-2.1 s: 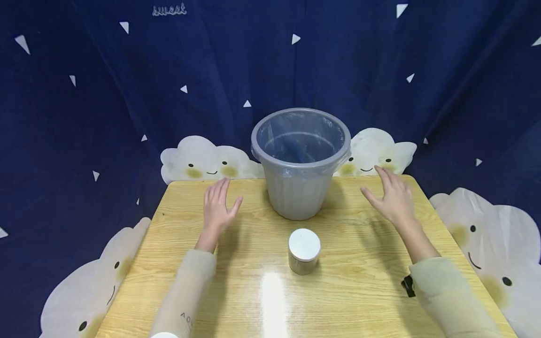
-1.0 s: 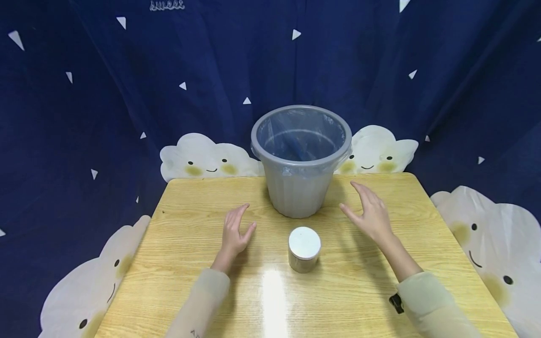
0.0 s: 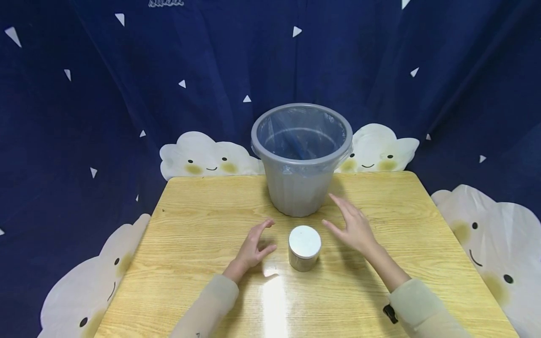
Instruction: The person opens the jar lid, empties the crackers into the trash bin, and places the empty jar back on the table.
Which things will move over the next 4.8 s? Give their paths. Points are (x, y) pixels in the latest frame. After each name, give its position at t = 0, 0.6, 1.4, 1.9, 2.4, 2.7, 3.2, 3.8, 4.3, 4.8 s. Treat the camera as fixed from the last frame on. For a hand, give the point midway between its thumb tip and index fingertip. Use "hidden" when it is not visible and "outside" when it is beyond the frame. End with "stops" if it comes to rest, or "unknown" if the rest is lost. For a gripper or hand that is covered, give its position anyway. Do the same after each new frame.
left hand: (276, 232) (285, 238) (294, 242) (299, 245) stops
right hand: (329, 208) (322, 216) (313, 225) (308, 230) (306, 237) (303, 240) stops

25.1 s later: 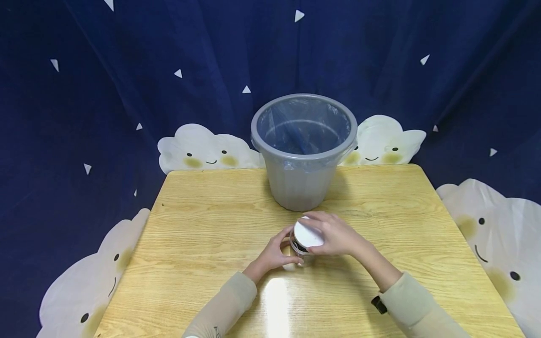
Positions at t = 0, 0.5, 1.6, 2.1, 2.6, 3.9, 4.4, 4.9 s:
white round jar lid: (309, 233) (319, 225) (350, 211) (362, 210) (375, 211) (391, 221) (393, 228) (393, 232)
right hand: (306, 235) (316, 227) (347, 211) (359, 210) (371, 210) (389, 218) (391, 224) (391, 228)

